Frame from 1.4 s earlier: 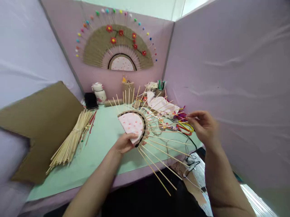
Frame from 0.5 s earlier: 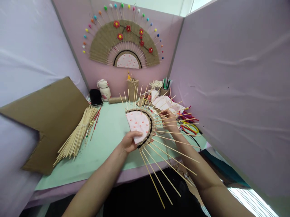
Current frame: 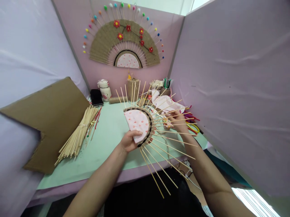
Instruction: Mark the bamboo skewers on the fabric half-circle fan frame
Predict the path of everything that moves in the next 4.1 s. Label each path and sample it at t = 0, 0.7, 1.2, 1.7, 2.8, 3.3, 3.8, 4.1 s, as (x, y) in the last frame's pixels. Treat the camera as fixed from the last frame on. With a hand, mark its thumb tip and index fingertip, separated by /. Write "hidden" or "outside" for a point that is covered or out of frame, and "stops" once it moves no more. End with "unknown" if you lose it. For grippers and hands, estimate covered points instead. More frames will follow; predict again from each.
jute twine strand: (164, 123) (176, 125) (167, 121) (157, 115) (161, 117) (158, 115) (168, 126) (172, 126)
left hand: (142, 134)/(150, 126) (139, 132)/(148, 125) (140, 133)/(149, 124) (141, 133)/(150, 124) (142, 139)/(153, 126) (143, 141)/(155, 131) (139, 136)/(151, 127) (139, 136)/(150, 130)
right hand: (165, 114)/(168, 114) (196, 115)/(200, 113) (172, 114)/(172, 114) (154, 111)/(155, 112) (161, 109)/(161, 111) (155, 108)/(156, 111) (182, 115)/(181, 114) (192, 114)/(190, 114)

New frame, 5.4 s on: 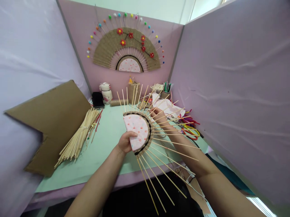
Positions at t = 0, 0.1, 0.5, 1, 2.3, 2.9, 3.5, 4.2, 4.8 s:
half-circle fabric fan frame with bamboo skewers: (142, 131) (142, 131) (142, 132) (142, 132) (140, 133) (141, 134) (142, 134) (138, 129) (135, 133)
jute twine strand: (153, 117) (152, 116) (152, 115) (154, 117) (154, 118) (170, 124) (157, 114) (155, 116) (153, 117)
left hand: (137, 136)/(144, 128) (135, 136)/(142, 128) (136, 139)/(144, 129) (134, 140)/(143, 129) (131, 136)/(142, 123) (132, 135)/(146, 125) (133, 136)/(146, 127) (127, 126)/(135, 119) (125, 128)/(138, 121)

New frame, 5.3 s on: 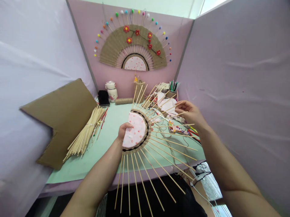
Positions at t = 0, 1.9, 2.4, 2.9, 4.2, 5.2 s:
half-circle fabric fan frame with bamboo skewers: (140, 132) (140, 130) (135, 123) (131, 121) (125, 120) (137, 126)
jute twine strand: (163, 122) hidden hidden hidden hidden (148, 112)
left hand: (131, 127)/(142, 120) (130, 127)/(140, 118) (126, 122)/(132, 113) (124, 119)/(128, 111) (116, 118)/(119, 108) (130, 121)/(135, 117)

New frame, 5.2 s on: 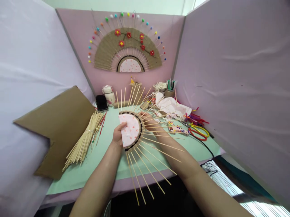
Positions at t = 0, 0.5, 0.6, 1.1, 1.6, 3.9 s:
half-circle fabric fan frame with bamboo skewers: (135, 130) (135, 134) (135, 136) (135, 137) (136, 137) (136, 140)
jute twine strand: (145, 115) (139, 116) (139, 116) (139, 116) (139, 116) hidden
left hand: (128, 124)/(133, 120) (125, 123)/(130, 121) (126, 124)/(131, 122) (126, 126)/(130, 124) (127, 127)/(131, 124) (129, 130)/(135, 127)

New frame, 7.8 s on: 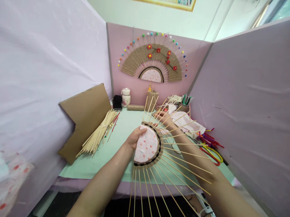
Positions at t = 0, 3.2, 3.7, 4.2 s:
left hand: (148, 130)/(149, 130) (144, 123)/(154, 126) (145, 123)/(154, 127) (144, 123)/(153, 129)

